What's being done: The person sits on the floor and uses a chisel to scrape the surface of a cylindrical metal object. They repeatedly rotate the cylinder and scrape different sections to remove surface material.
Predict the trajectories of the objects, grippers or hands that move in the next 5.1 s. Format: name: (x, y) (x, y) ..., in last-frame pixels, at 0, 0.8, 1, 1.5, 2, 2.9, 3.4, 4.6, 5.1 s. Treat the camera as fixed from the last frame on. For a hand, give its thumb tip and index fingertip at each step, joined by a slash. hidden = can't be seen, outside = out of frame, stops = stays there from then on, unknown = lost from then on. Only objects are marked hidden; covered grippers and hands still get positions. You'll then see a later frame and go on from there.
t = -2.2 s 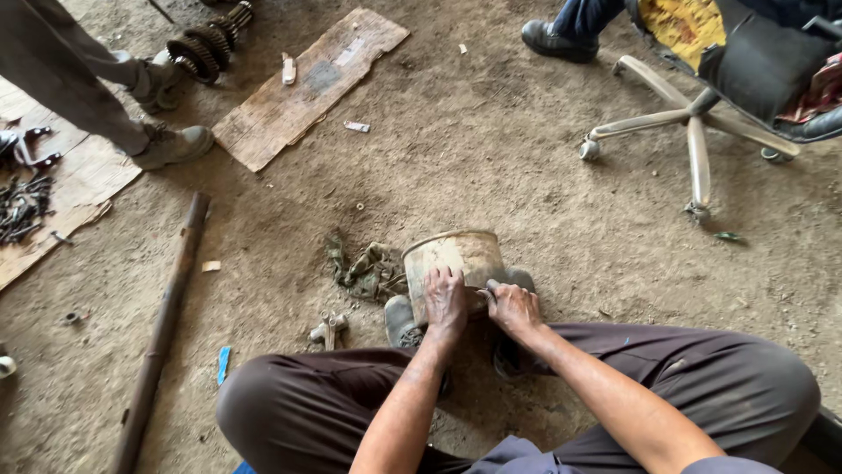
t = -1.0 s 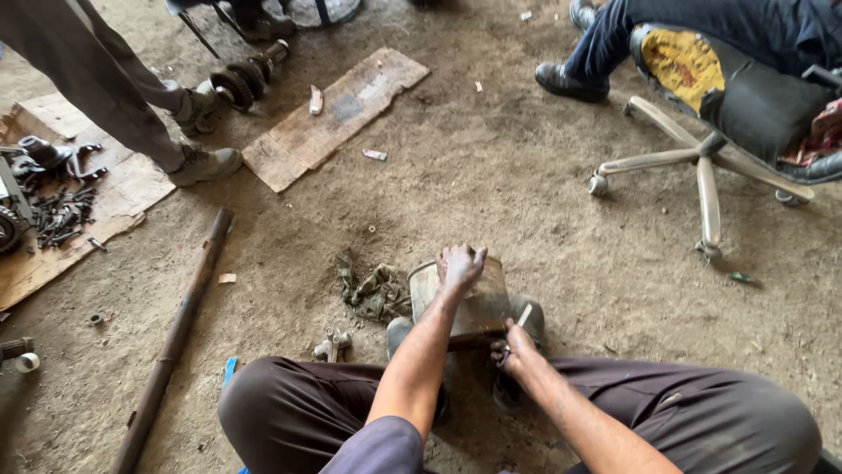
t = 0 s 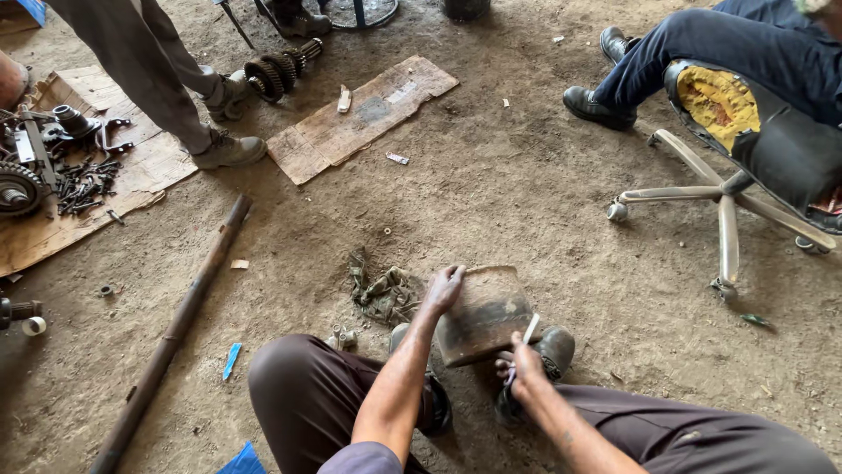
rusty metal cylinder: (482, 315) (472, 309) (470, 304) (491, 302) (484, 313) (473, 308) (480, 302) (467, 296) (473, 303)
thin flat chisel: (525, 341) (531, 336) (532, 332) (536, 330) (533, 333) (526, 340) (527, 320) (482, 305) (486, 295)
left hand: (463, 269)/(461, 269) (459, 193)/(461, 212) (370, 98)/(389, 56) (516, 206)/(492, 185) (473, 261)/(469, 259) (477, 264)/(476, 264) (436, 256)/(448, 262) (461, 301)/(459, 302) (467, 289)/(464, 285)
right hand: (516, 334)/(508, 347) (518, 332)/(513, 331) (518, 329)/(514, 322) (526, 323)/(520, 325) (524, 321)/(513, 326) (509, 332)/(506, 333) (523, 322)/(518, 341) (490, 311)/(492, 292) (493, 300)/(499, 289)

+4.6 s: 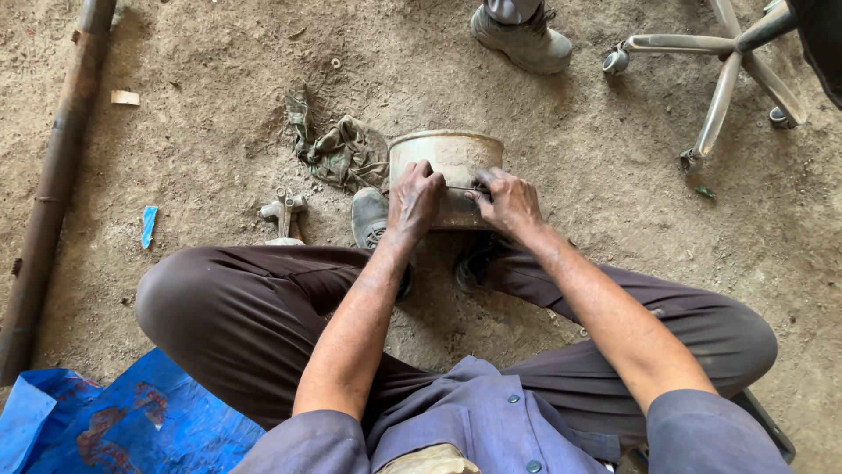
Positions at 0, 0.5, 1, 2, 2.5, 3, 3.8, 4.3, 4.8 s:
thin flat chisel: (463, 190) (467, 176) (477, 176) (473, 178) (479, 196) (484, 200) (475, 216) (469, 207) (466, 207)
left hand: (439, 186)/(437, 186) (445, 169)/(443, 165) (451, 164)/(452, 157) (452, 176)/(458, 156) (458, 185)/(466, 163) (463, 189)/(470, 174) (452, 211)/(453, 200) (446, 200)/(444, 195) (446, 198)/(441, 195)
right hand: (471, 195)/(475, 172) (474, 181)/(482, 167) (479, 180)/(495, 162) (478, 189)/(493, 174) (485, 193)/(495, 186) (488, 203)/(495, 199) (483, 217)/(495, 210) (481, 211)/(489, 197) (478, 210)/(485, 190)

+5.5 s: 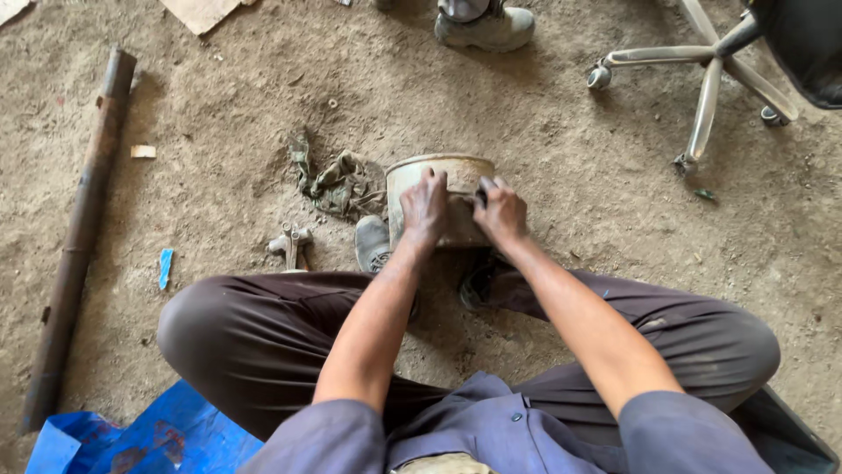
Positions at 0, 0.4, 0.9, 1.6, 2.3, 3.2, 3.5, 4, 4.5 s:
thin flat chisel: (464, 194) (465, 199) (466, 199) (471, 205) (465, 224) (468, 225) (470, 224) (457, 209) (465, 215)
left hand: (441, 194)/(441, 182) (441, 197)/(441, 187) (441, 196)/(442, 188) (449, 202)/(447, 193) (444, 219)/(443, 210) (449, 221)/(442, 208) (440, 221)/(436, 200) (443, 211)/(437, 194) (444, 207)/(443, 201)
right hand: (475, 197)/(480, 185) (478, 203)/(486, 191) (478, 205)/(485, 189) (482, 212)/(489, 200) (473, 230)/(483, 226) (474, 227)/(484, 234) (481, 231)/(490, 238) (468, 214)/(479, 224) (475, 220)/(479, 217)

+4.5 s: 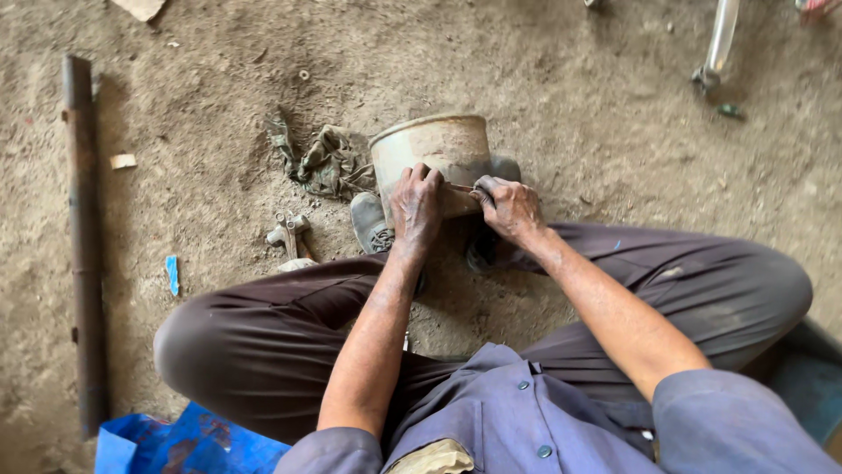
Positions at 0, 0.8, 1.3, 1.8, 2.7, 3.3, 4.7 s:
thin flat chisel: (464, 191) (463, 173) (462, 155) (460, 155) (465, 168) (477, 185) (474, 199)
left hand: (440, 187)/(437, 180) (436, 166)/(438, 159) (438, 157)/(436, 145) (432, 157)/(434, 147) (443, 166)/(444, 153) (451, 176)/(455, 161) (459, 194)/(453, 189)
right hand: (476, 193)/(481, 189) (479, 171)/(478, 171) (488, 156)/(478, 149) (480, 154)/(476, 149) (487, 172)/(479, 166) (497, 186)/(485, 185) (490, 205)/(486, 196)

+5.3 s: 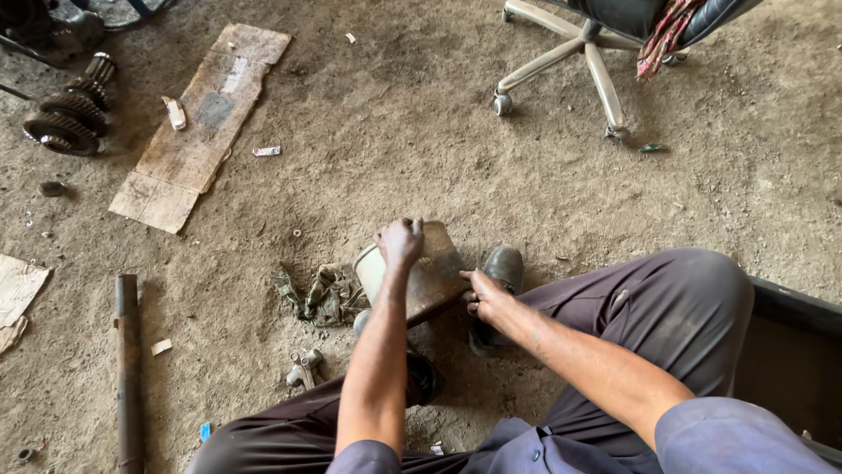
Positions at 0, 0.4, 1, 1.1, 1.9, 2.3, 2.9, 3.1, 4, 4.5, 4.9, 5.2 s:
rusty metal cylinder: (410, 273) (433, 260) (415, 277) (413, 280) (418, 276) (418, 280) (417, 277) (400, 273) (399, 281) (398, 279) (391, 271) (395, 269)
thin flat chisel: (443, 278) (443, 277) (462, 263) (466, 266) hidden hidden (437, 260) (406, 271) (397, 280) (411, 293) (413, 294) (406, 281)
left hand: (420, 223)/(415, 237) (376, 236)/(383, 243) (402, 236)/(404, 238) (408, 236)/(409, 236) (423, 239)/(427, 226) (427, 240)/(427, 225) (397, 268)/(389, 231) (379, 282)/(385, 260) (372, 285)/(374, 283) (388, 299)/(386, 296) (386, 301)/(385, 295) (386, 294)/(383, 286)
right hand: (461, 275)/(462, 278) (442, 299)/(452, 302) (445, 289)/(457, 289) (447, 289)/(457, 290) (454, 279)/(453, 283) (453, 280)/(457, 285) (439, 263)/(445, 273) (423, 274)/(431, 266) (409, 273)/(417, 271) (422, 285)/(433, 287) (424, 291)/(432, 285) (422, 277)/(426, 274)

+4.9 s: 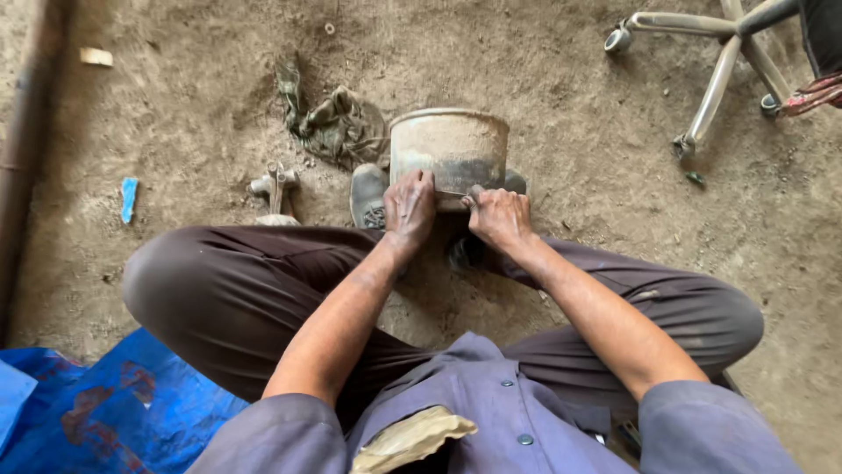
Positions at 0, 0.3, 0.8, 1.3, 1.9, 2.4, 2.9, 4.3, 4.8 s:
rusty metal cylinder: (447, 159) (452, 159) (452, 163) (450, 165) (449, 169) (459, 163) (459, 172) (450, 183) (450, 183)
right hand: (469, 199)/(478, 198) (476, 184)/(480, 184) (476, 196)/(479, 199) (473, 195)/(476, 198) (478, 205)/(478, 207) (476, 209)/(483, 211) (483, 209)/(484, 217) (470, 231)/(476, 212) (482, 205)/(483, 200)

